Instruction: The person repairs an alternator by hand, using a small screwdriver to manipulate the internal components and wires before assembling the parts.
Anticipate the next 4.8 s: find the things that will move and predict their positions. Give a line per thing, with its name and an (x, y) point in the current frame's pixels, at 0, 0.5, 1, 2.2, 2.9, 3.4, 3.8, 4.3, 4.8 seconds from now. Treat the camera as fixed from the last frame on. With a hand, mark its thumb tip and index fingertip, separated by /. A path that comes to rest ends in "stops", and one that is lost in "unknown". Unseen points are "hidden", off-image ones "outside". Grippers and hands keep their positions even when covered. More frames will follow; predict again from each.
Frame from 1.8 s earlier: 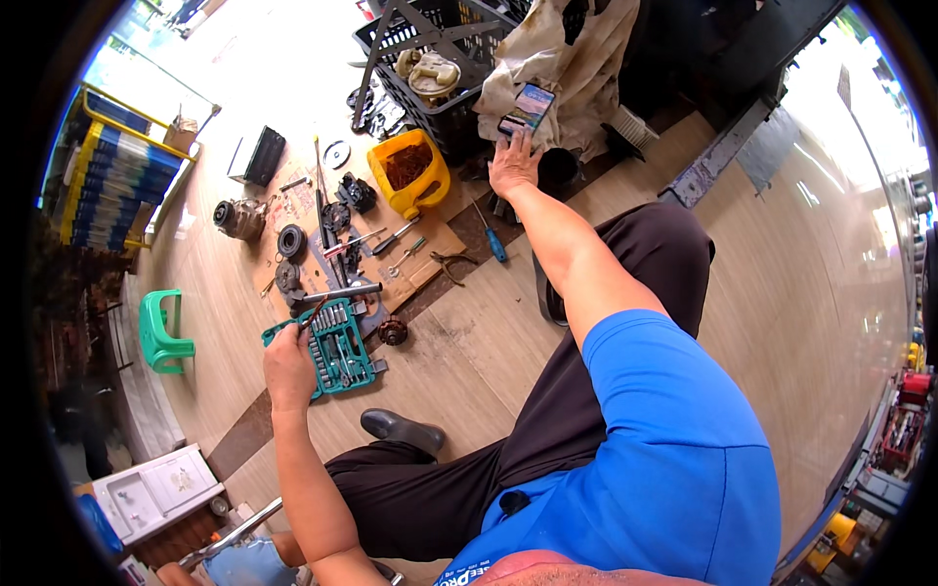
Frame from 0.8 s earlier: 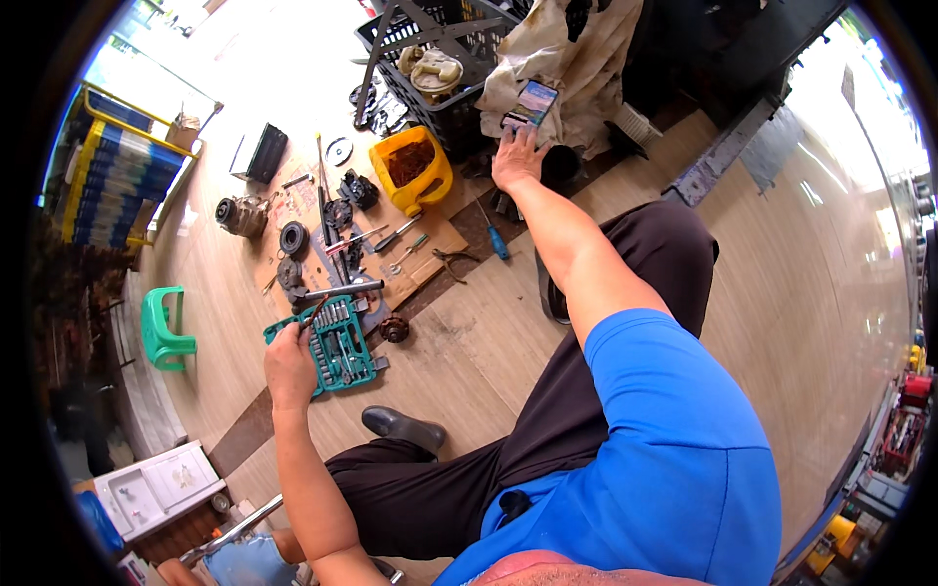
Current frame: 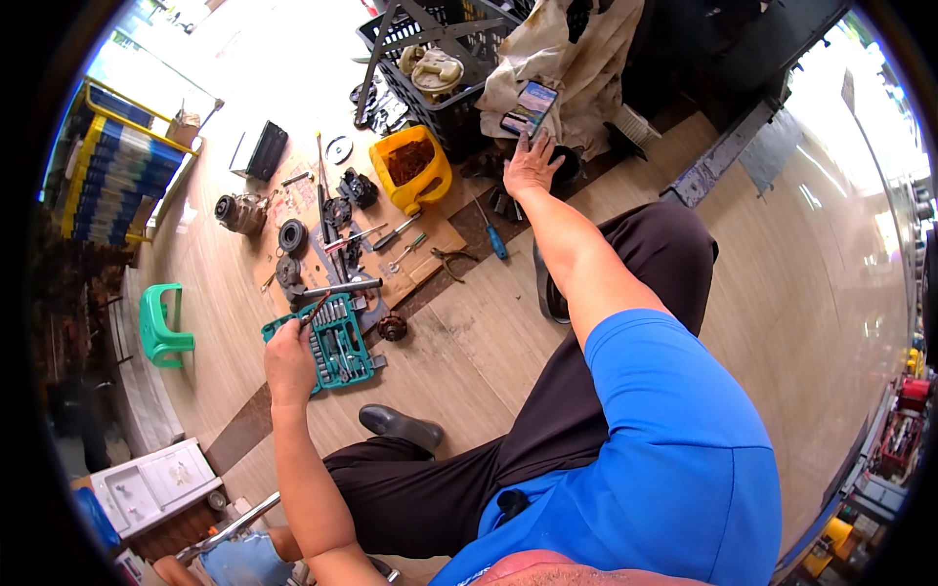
thin rusty metal rod: (314, 311) (317, 311) (315, 314) (323, 306) (318, 304) (315, 303) (312, 301) (264, 234) (267, 279)
left hand: (305, 327)/(302, 328) (307, 326)/(304, 329) (306, 327)/(303, 331) (320, 318)/(320, 314) (322, 321)/(321, 319) (321, 321)/(322, 320) (315, 316)/(315, 306) (264, 292)/(260, 277) (242, 283)/(255, 264)
right hand: (514, 159)/(528, 128) (523, 154)/(552, 126) (511, 154)/(545, 129) (349, 313)/(352, 301) (340, 309)/(341, 304) (346, 312)/(348, 303) (347, 301)/(351, 290) (276, 251)/(288, 263) (274, 292)/(280, 296)

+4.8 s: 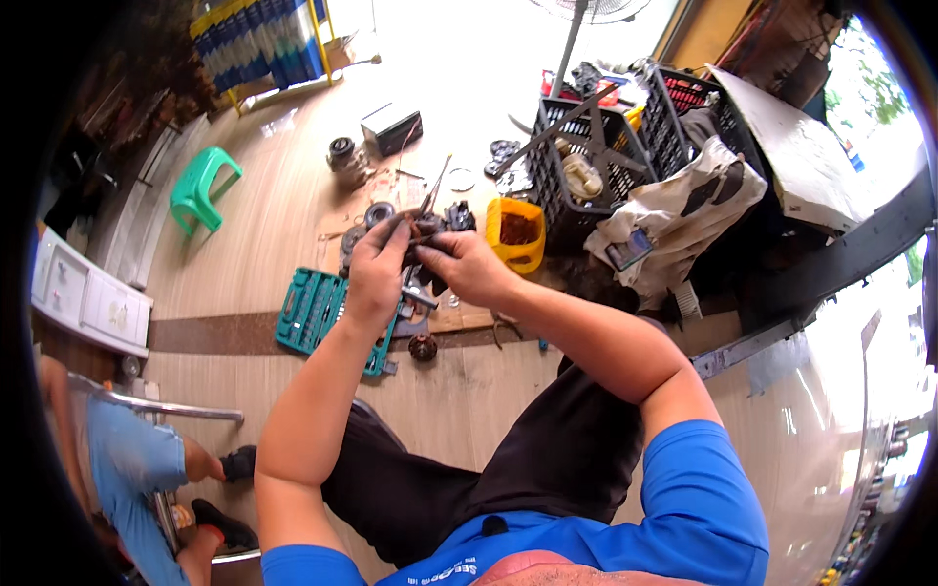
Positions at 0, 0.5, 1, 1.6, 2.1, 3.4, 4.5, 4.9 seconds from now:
thin rusty metal rod: (421, 237) (415, 246) (422, 245) (410, 270) (406, 257) (414, 262) (427, 244) (434, 257)
left hand: (404, 222)/(422, 219) (403, 229)/(420, 227) (413, 248)/(418, 244) (407, 242)/(419, 241) (390, 226)/(406, 224) (402, 231)/(420, 244) (412, 253)/(416, 246) (426, 265)/(429, 255)
right hand: (416, 251)/(411, 258) (415, 260)/(409, 257) (446, 226)/(438, 202) (439, 246)/(441, 242) (411, 256)/(408, 256) (416, 267)/(419, 267) (444, 250)/(442, 237) (446, 260)/(446, 248)

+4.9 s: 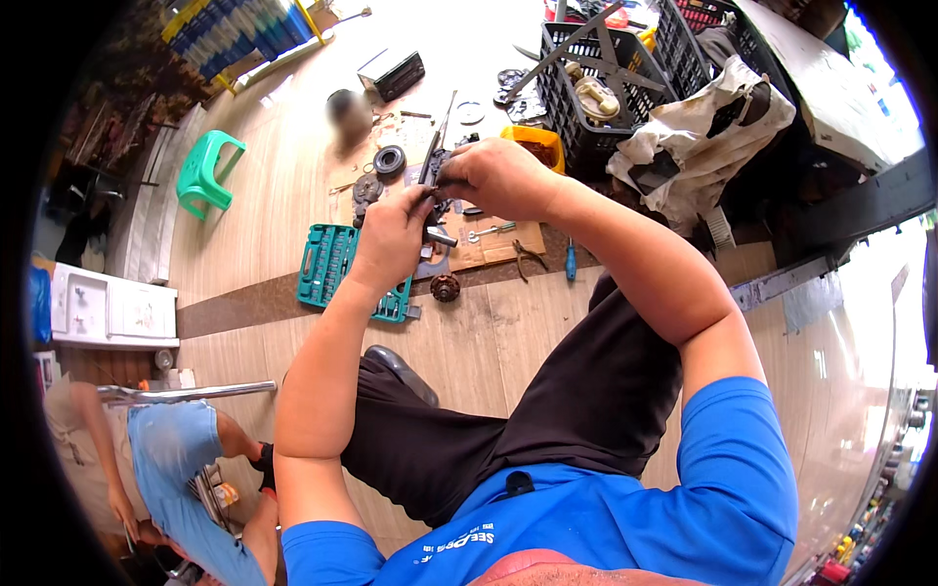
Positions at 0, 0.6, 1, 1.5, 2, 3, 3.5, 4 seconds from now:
thin rusty metal rod: (435, 190) (428, 174) (421, 182) (437, 195) (406, 168) (410, 172) (399, 167) (404, 169)
left hand: (428, 200)/(431, 189) (419, 178)/(432, 179) (419, 185)/(420, 190) (425, 208)/(431, 200) (399, 172)/(401, 168) (408, 180)/(418, 189) (397, 178)/(410, 183) (406, 176)/(406, 178)
right hand: (448, 193)/(447, 180) (445, 174)/(446, 165) (454, 187)/(456, 184) (442, 186)/(437, 181) (416, 172)/(414, 171) (412, 164)/(422, 166) (404, 153)/(403, 146) (409, 152)/(412, 151)

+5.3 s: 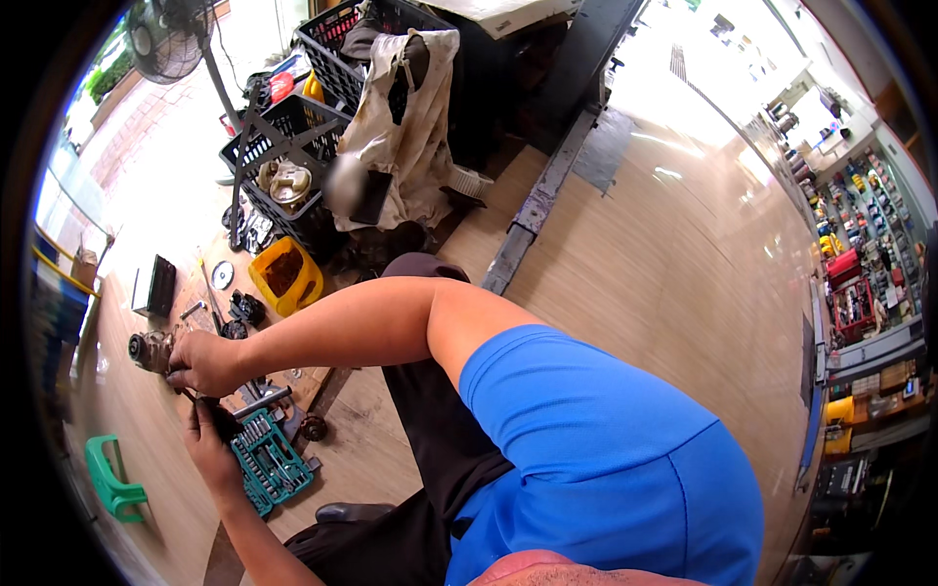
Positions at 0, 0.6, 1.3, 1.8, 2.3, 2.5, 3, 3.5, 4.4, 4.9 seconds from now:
dark piece of sandpaper: (221, 420) (219, 419) (216, 424) (212, 431) (212, 430) (217, 429) (197, 417) (219, 433) (228, 424) (224, 423)

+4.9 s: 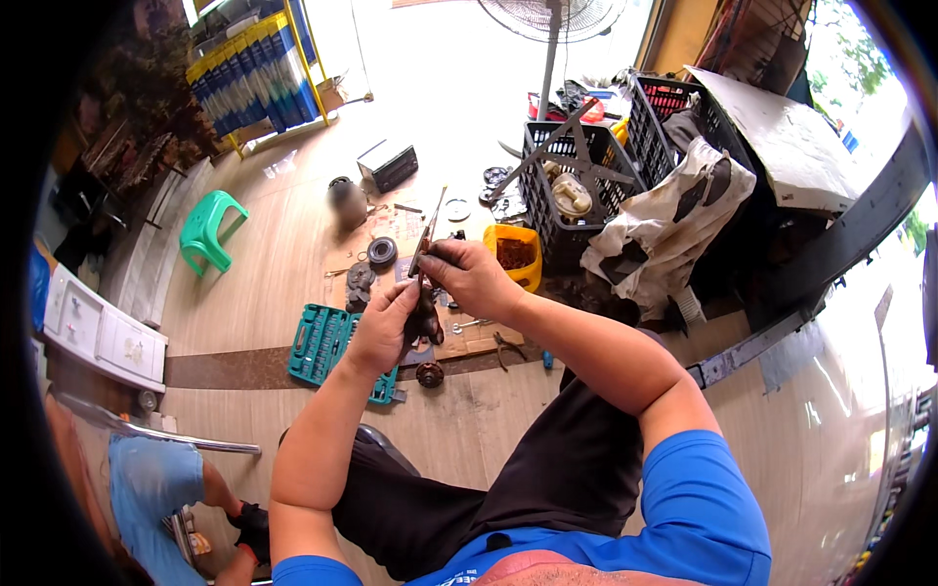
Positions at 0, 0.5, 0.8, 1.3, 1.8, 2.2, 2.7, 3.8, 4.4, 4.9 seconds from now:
dark piece of sandpaper: (422, 312) (418, 291) (425, 306) (422, 299) (423, 310) (423, 294) (425, 312) (416, 290) (421, 312) (424, 304)

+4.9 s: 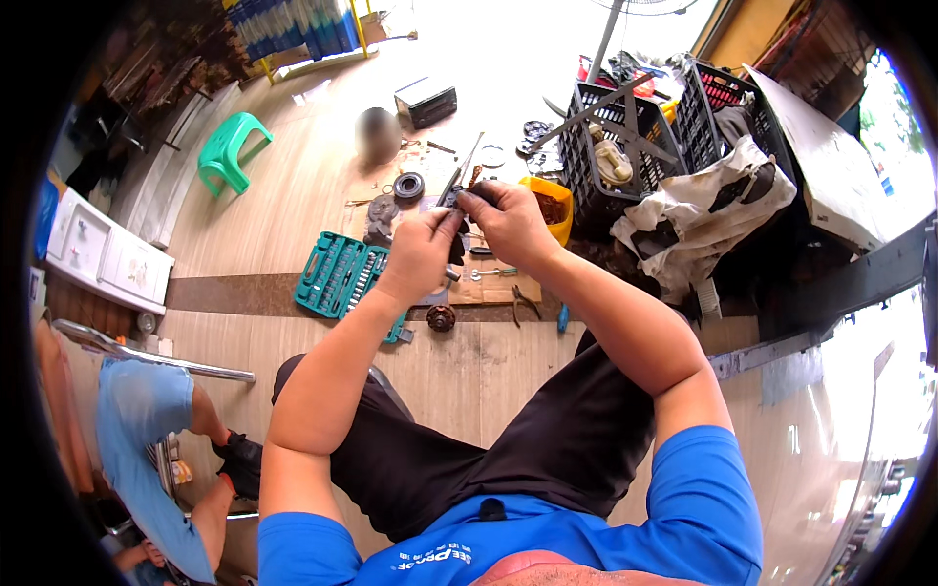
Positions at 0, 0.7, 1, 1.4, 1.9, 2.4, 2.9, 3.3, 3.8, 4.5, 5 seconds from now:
thin rusty metal rod: (469, 186) (469, 195) (472, 185) (466, 192) (455, 221) (449, 202) (451, 219) (455, 223) (448, 219) (444, 230) (443, 226)
dark piece of sandpaper: (456, 242) (452, 234) (454, 251) (448, 235) (437, 229) (426, 228) hidden hidden hidden (453, 259) (453, 260)
left hand: (459, 215)/(463, 225) (452, 229)/(442, 228) (448, 215)/(464, 227) (452, 223)/(443, 221) (450, 221)/(442, 230) (449, 229)/(447, 234) (445, 232)/(437, 224) (442, 232)/(439, 226) (442, 228)/(434, 228) (443, 225)/(454, 222) (435, 212)/(453, 211)
right hand: (459, 197)/(460, 207) (458, 204)/(459, 213) (459, 200)/(451, 203) (455, 207)/(452, 210) (467, 235)/(469, 230) (460, 220)/(459, 178) (474, 223)/(468, 210) (471, 240)/(476, 230) (470, 235)/(478, 237) (442, 253)/(444, 264) (441, 248)/(449, 265)

